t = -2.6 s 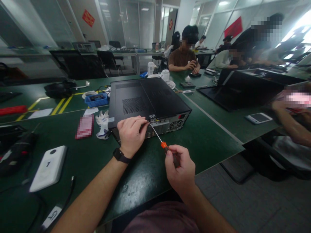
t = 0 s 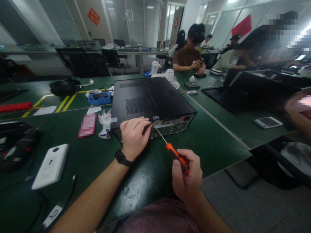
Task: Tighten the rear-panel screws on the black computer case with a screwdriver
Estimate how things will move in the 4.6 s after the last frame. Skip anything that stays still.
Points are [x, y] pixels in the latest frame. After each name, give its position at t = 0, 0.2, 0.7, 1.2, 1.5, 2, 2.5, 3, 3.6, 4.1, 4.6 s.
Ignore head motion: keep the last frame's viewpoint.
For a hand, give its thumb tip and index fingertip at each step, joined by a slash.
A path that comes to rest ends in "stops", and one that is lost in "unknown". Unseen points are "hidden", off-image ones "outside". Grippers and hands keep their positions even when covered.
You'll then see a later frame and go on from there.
left hand: [150, 125]/[151, 125] [150, 125]/[151, 124] [150, 125]/[151, 125] [150, 125]/[151, 125] [150, 125]/[151, 125] [150, 125]/[150, 125] [149, 126]/[151, 125] [149, 125]/[151, 124] [150, 124]/[151, 124] [150, 124]/[152, 124] [115, 125]/[114, 118]

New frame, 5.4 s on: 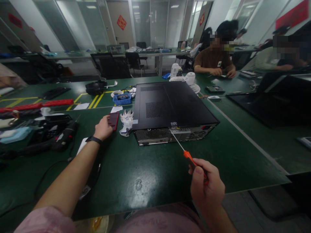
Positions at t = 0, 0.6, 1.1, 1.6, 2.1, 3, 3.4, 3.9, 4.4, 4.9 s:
left hand: [111, 128]/[110, 117] [110, 126]/[110, 115] [139, 124]/[139, 109] [165, 132]/[169, 126] stops
right hand: [196, 167]/[193, 160] [197, 167]/[194, 160] [194, 168]/[192, 161] [192, 166]/[195, 159] [192, 168]/[193, 162] [196, 174]/[194, 162] [193, 173]/[193, 164] stops

